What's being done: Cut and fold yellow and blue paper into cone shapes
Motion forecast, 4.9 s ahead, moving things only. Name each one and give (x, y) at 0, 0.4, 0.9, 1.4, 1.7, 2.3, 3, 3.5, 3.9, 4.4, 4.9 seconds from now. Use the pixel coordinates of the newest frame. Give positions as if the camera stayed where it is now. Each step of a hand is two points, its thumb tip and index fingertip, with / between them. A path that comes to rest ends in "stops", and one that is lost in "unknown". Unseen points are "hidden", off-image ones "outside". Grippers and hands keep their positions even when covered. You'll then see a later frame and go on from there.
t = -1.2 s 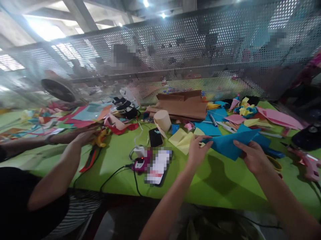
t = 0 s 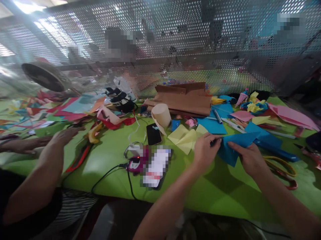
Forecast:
folded blue paper sheet: (234, 145) (232, 142) (235, 142) (237, 136) (238, 136) (238, 136) (240, 136) (240, 136) (240, 136) (238, 137) (234, 139)
left hand: (220, 139)/(223, 139) (217, 138)/(219, 139) (220, 139)/(224, 136) (220, 142)/(222, 133) (220, 144)/(221, 131) (220, 143)/(221, 133) (221, 144)/(223, 134) (222, 144)/(223, 134) (222, 145)/(223, 134) (218, 145)/(222, 134) (219, 147)/(225, 136)
right hand: (228, 142)/(229, 141) (226, 144)/(227, 140) (225, 144)/(226, 139) (226, 143)/(227, 142) (224, 144)/(227, 144) (224, 143)/(225, 139) (224, 142)/(225, 137) (224, 142)/(225, 139) (225, 142)/(226, 140) (227, 141)/(229, 140) (236, 137)/(234, 136)

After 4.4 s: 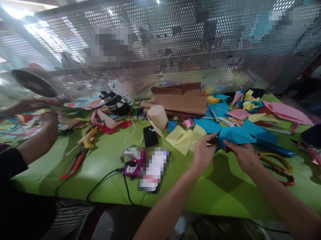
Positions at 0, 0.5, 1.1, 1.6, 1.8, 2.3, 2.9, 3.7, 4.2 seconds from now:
folded blue paper sheet: (235, 135) (231, 137) (232, 135) (229, 142) (227, 144) (227, 144) (232, 143) (233, 143) (230, 147)
left hand: (216, 145)/(218, 133) (216, 146)/(221, 135) (213, 143)/(220, 135) (211, 144)/(223, 136) (212, 144)/(224, 136) (213, 144)/(222, 135) (215, 142)/(216, 137) (214, 141)/(216, 139) (223, 144)/(225, 141)
right hand: (223, 140)/(225, 139) (232, 135)/(230, 135) (240, 129)/(242, 129) (226, 141)/(225, 134) (227, 141)/(227, 137) (229, 139)/(230, 139) (234, 136)/(236, 135) (234, 136)/(236, 135) (228, 140)/(230, 140)

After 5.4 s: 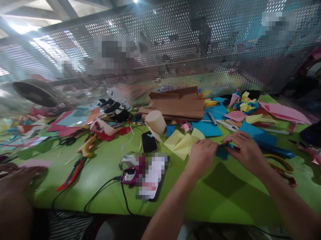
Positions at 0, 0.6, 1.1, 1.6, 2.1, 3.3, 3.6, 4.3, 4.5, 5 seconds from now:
folded blue paper sheet: (222, 152) (226, 153) (227, 152) (222, 139) (224, 139) (222, 145) (220, 146) (220, 148) (220, 148) (225, 154)
left hand: (216, 148)/(216, 150) (217, 147)/(218, 148) (220, 149)/(220, 149) (211, 139)/(213, 139) (211, 139)/(213, 136) (218, 143)/(221, 139) (215, 145)/(220, 140) (216, 145)/(221, 141) (217, 145)/(222, 142) (218, 145)/(223, 146)
right hand: (226, 145)/(224, 145) (227, 144)/(226, 140) (225, 146)/(225, 147) (233, 138)/(234, 128) (227, 142)/(227, 131) (228, 143)/(225, 140) (226, 145)/(223, 143) (225, 145)/(224, 145) (225, 146)/(224, 146) (226, 143)/(223, 142)

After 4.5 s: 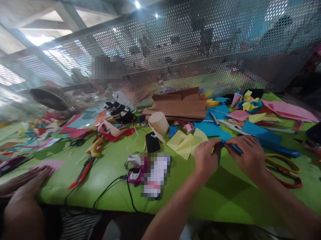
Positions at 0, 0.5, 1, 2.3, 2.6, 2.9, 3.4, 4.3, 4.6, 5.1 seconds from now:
folded blue paper sheet: (222, 147) (227, 153) (225, 156) (224, 151) (225, 150) (224, 138) (220, 144) (223, 141) (229, 141) (235, 142)
left hand: (219, 145)/(223, 141) (219, 145)/(224, 145) (220, 147)/(223, 147) (219, 145)/(223, 144) (219, 144)/(222, 142) (209, 138)/(212, 136) (211, 140)/(213, 136) (215, 138)/(215, 133) (217, 142)/(220, 135) (223, 147)/(228, 139)
right hand: (226, 145)/(225, 145) (228, 143)/(224, 141) (225, 149)/(227, 147) (226, 145)/(226, 146) (226, 146)/(224, 144) (246, 135)/(242, 127) (225, 145)/(226, 139) (236, 143)/(224, 138) (234, 137)/(235, 134) (227, 144)/(227, 139)

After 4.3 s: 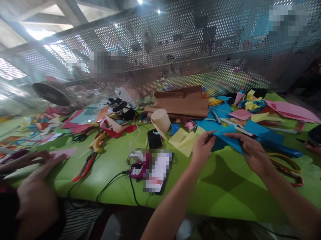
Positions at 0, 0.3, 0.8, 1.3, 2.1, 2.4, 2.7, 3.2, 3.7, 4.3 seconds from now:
folded blue paper sheet: (226, 139) (232, 139) (238, 141) (237, 141) (234, 144) (232, 145) (228, 145) (225, 149) (223, 151) (222, 151)
left hand: (217, 136)/(217, 131) (219, 140)/(223, 134) (225, 145)/(230, 137) (226, 144)/(230, 138) (228, 144)/(229, 136) (228, 144)/(227, 137) (222, 138)/(220, 137) (214, 133)/(218, 137) (221, 139)/(225, 137) (220, 140)/(221, 143)
right hand: (239, 141)/(227, 136) (236, 135)/(237, 132) (229, 142)/(229, 138) (230, 142)/(230, 136) (229, 142)/(230, 137) (229, 141)/(230, 137) (230, 141)/(229, 139) (229, 142)/(233, 145) (227, 144)/(228, 147) (229, 142)/(231, 131)

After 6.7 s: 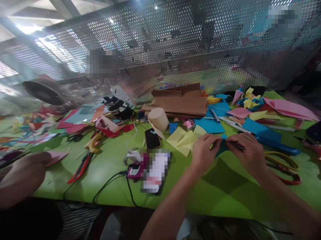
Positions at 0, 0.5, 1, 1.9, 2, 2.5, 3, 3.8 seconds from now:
left hand: (219, 141)/(223, 140) (220, 142)/(224, 141) (220, 141)/(223, 140) (216, 137)/(216, 137) (215, 136)/(215, 137) (214, 134)/(213, 136) (215, 134)/(212, 137) (216, 136)/(213, 140)
right hand: (227, 142)/(226, 143) (227, 142)/(226, 143) (226, 142)/(224, 142) (226, 142)/(225, 141) (227, 141)/(227, 139) (232, 134)/(224, 136) (227, 142)/(224, 144) (227, 140)/(227, 142)

